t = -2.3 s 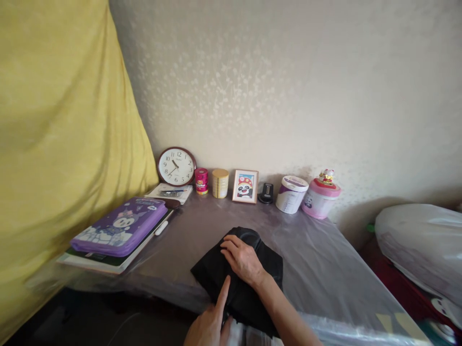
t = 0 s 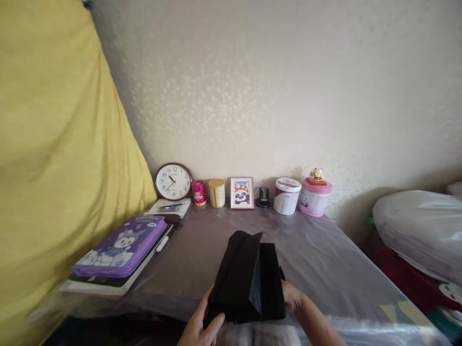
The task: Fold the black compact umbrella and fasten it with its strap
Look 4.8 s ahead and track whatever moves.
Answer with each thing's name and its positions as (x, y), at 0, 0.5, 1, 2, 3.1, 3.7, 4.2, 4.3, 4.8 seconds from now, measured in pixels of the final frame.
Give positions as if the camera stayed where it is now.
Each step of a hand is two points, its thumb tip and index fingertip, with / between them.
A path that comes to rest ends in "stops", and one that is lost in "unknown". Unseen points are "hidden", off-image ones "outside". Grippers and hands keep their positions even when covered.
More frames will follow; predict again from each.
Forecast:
left hand: (223, 310)/(213, 289) (224, 312)/(217, 284) (226, 313)/(217, 284) (231, 320)/(221, 284) (227, 319)/(225, 287) (229, 319)/(224, 286) (228, 322)/(226, 298) (229, 320)/(222, 291) (227, 318)/(220, 288)

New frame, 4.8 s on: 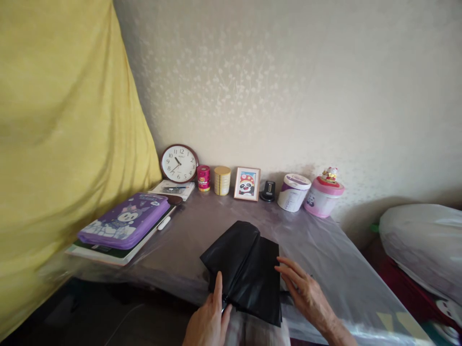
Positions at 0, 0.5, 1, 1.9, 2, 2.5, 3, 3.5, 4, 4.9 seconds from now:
left hand: (223, 303)/(219, 274) (225, 302)/(219, 273) (224, 303)/(218, 273) (225, 303)/(220, 273) (225, 305)/(219, 274) (225, 305)/(229, 275) (224, 302)/(222, 274) (223, 302)/(221, 273) (225, 307)/(221, 287) (220, 297)/(214, 272)
right hand: (286, 277)/(275, 269) (282, 293)/(270, 290) (281, 285)/(274, 283) (228, 240)/(224, 239) (228, 241)/(223, 239) (223, 240)/(220, 240) (222, 249)/(217, 244) (245, 232)/(243, 225) (200, 282)/(196, 283) (281, 276)/(271, 265)

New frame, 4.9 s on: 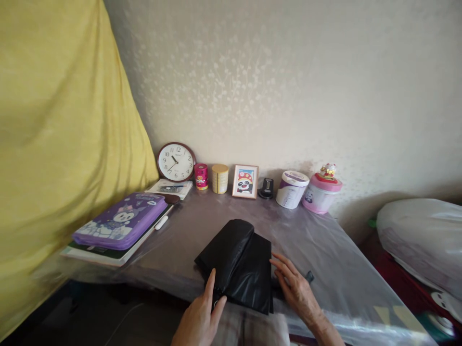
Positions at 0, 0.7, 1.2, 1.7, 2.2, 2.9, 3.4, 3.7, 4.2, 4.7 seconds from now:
left hand: (219, 295)/(213, 271) (218, 291)/(212, 270) (222, 291)/(215, 271) (221, 295)/(210, 271) (223, 300)/(226, 272) (223, 299)/(216, 272) (223, 300)/(217, 271) (223, 301)/(219, 278) (222, 299)/(216, 270) (221, 296)/(214, 271)
right hand: (280, 273)/(270, 262) (266, 269)/(257, 266) (233, 242)/(227, 240) (220, 243)/(217, 242) (217, 243)/(214, 238) (219, 262)/(216, 262) (230, 235)/(227, 230) (205, 271)/(201, 273) (272, 251)/(265, 246) (274, 276)/(264, 267)

